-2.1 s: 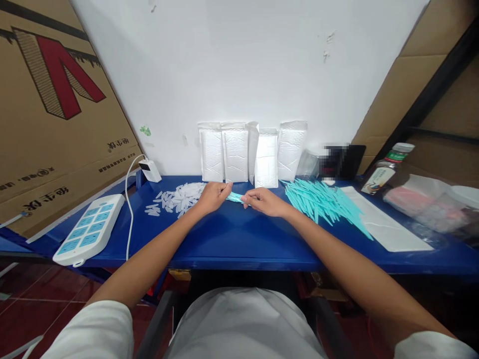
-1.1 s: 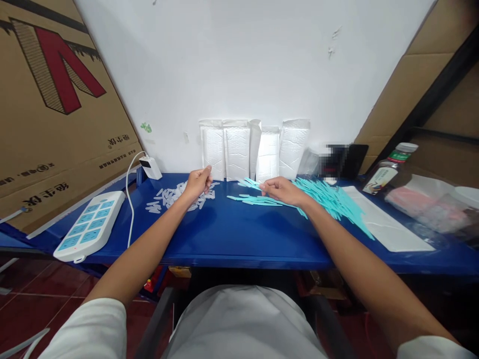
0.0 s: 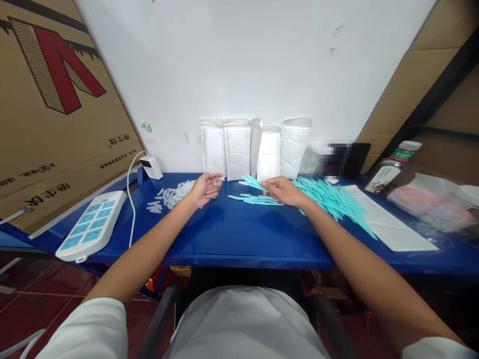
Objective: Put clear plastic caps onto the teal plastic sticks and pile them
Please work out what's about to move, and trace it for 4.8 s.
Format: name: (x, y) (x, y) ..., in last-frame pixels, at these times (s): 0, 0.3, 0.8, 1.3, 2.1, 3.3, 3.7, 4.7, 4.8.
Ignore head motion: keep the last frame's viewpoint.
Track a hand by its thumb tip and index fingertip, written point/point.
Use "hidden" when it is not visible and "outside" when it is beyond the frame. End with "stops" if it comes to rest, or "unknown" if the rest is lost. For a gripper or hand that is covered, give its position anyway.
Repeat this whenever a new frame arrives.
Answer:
bunch of teal plastic sticks: (254, 183) (249, 187) (249, 188) (270, 168) hidden hidden hidden hidden hidden
bunch of teal plastic sticks: hidden hidden hidden (261, 199) (261, 199) (248, 196) (253, 188) (272, 174) (266, 179)
left hand: (218, 175)/(220, 177) (236, 179)/(234, 192) (242, 183)/(233, 195) (204, 165)/(194, 173) (232, 197)/(219, 200) (237, 198)/(234, 199) (237, 194)/(235, 196) (248, 201)/(247, 202) (249, 202)/(248, 202)
right hand: (261, 182)/(267, 196) (255, 187)/(262, 200) (253, 187)/(260, 200) (275, 168)/(276, 181) (322, 182)/(328, 182) (254, 199)/(257, 200) (259, 189)/(262, 195) (267, 171)/(267, 176) (261, 179)/(261, 181)

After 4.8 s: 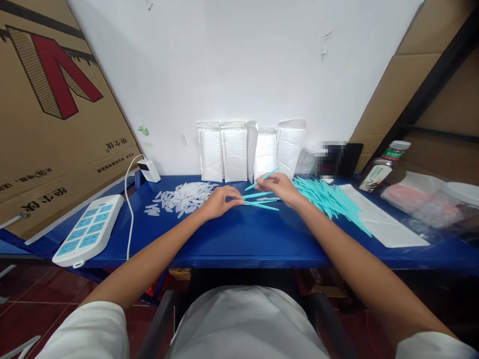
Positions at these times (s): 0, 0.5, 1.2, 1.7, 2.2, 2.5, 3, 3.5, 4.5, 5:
bunch of teal plastic sticks: (262, 181) (254, 194) (251, 200) (253, 197) (261, 182) (251, 185) (247, 187) (276, 167) hidden hidden
left hand: (246, 203)/(245, 203) (246, 202)/(244, 204) (250, 213)/(249, 213) (248, 207)/(247, 209) (240, 196)/(239, 198) (243, 196)/(238, 198) (239, 193)/(235, 196) (224, 184)/(219, 188) (240, 202)/(240, 198) (240, 203)/(238, 204)
right hand: (258, 180)/(257, 182) (257, 182)/(259, 169) (250, 200)/(255, 205) (257, 198)/(261, 202) (265, 184)/(269, 189) (255, 184)/(258, 190) (251, 190)/(253, 192) (283, 171)/(285, 174) (274, 202)/(276, 200) (258, 203)/(260, 204)

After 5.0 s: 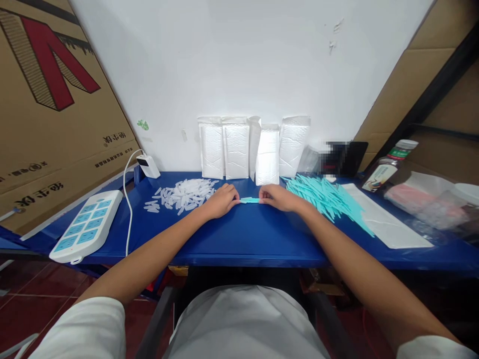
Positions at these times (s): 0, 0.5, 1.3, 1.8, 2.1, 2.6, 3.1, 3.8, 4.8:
small bunch of teal plastic sticks: (251, 200) (253, 202) (247, 199) (263, 187) hidden hidden hidden hidden hidden
left hand: (241, 201)/(239, 202) (239, 192)/(235, 199) (233, 179)/(226, 191) (212, 170)/(207, 182) (204, 179)/(200, 185) (219, 182)/(219, 181) (227, 192)/(225, 193) (227, 190)/(225, 192) (218, 198)/(218, 197)
right hand: (259, 201)/(262, 202) (252, 202)/(257, 206) (245, 200)/(247, 208) (259, 188)/(266, 195) (301, 176)/(309, 183) (312, 163)/(313, 168) (254, 194)/(258, 198) (265, 191)/(267, 195) (265, 192)/(267, 196)

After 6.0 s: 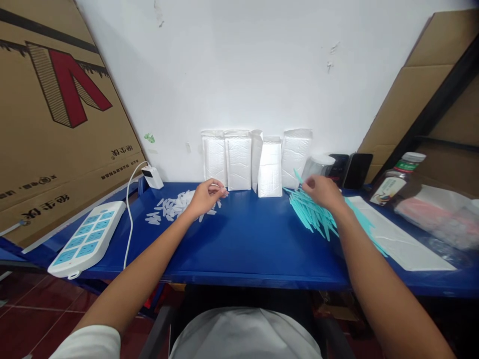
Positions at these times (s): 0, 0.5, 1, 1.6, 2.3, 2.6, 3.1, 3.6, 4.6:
teal plastic stick: (302, 182) (256, 200) (256, 199) (255, 201) (254, 202) (253, 203) (254, 199) (254, 200) (255, 223)
clear plastic cap: (225, 190) (237, 198) (237, 198) (240, 200) (240, 201) (240, 201) (240, 198) (239, 197) (243, 207)
left hand: (228, 190)/(223, 189) (237, 197)/(232, 198) (237, 197)/(233, 198) (238, 200)/(236, 199) (240, 199)/(236, 203) (240, 196)/(235, 202) (239, 196)/(234, 202) (238, 195)/(234, 201) (239, 198)/(238, 198)
right hand: (301, 187)/(304, 189) (264, 199)/(264, 202) (265, 197)/(265, 200) (265, 198)/(264, 201) (262, 200)/(262, 203) (260, 200)/(261, 204) (264, 197)/(264, 200) (262, 199)/(263, 202) (248, 219)/(255, 223)

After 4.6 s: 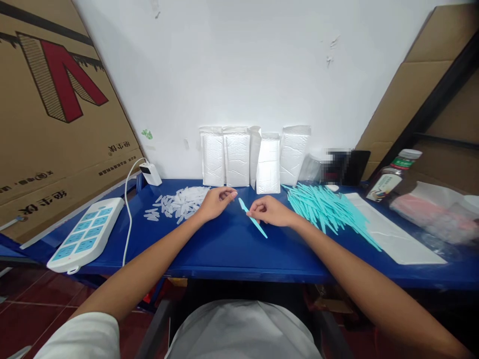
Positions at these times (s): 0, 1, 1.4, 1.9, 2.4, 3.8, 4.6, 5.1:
teal plastic stick: hidden hidden hidden (283, 184) (255, 202) (260, 203) (262, 212) (262, 212)
clear plastic cap: hidden (222, 203) (223, 203) (229, 195) (236, 200) hidden hidden hidden
left hand: (238, 194)/(237, 194) (226, 205)/(220, 204) (227, 204)/(220, 206) (232, 195)/(229, 197) (239, 202)/(237, 200) (237, 202)/(236, 201) (235, 210)/(232, 208) (233, 211)/(228, 210)
right hand: (246, 215)/(253, 218) (302, 183)/(305, 185) (297, 201)/(304, 202) (279, 181)/(283, 184) (256, 203)/(257, 202) (256, 203)/(261, 207) (297, 188)/(301, 188) (298, 190)/(298, 193)

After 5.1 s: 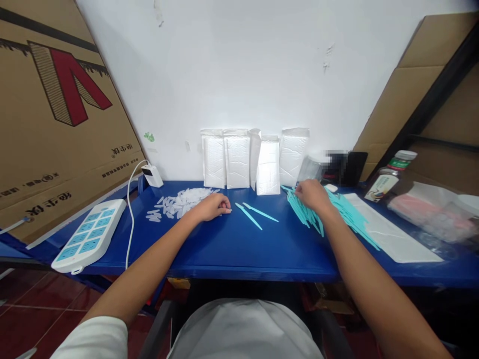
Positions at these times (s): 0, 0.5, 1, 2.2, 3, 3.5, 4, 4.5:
teal plastic stick: hidden (282, 184) (259, 199) (254, 205) (250, 206) (256, 206) stops
clear plastic cap: (228, 209) (231, 199) (236, 197) (241, 201) stops
left hand: (234, 212)/(229, 211) (236, 201)/(235, 198) (236, 196)/(235, 195) (241, 203)/(240, 199) (246, 206)/(241, 203) (232, 191)/(229, 190) (234, 189)/(230, 200) (230, 208)/(227, 206)
right hand: (297, 192)/(297, 194) (279, 179)/(278, 180) (261, 200)/(263, 201) (257, 205)/(254, 208) (251, 206)/(248, 206) (255, 195)/(251, 197) (265, 191)/(262, 195) (274, 187)/(271, 190)

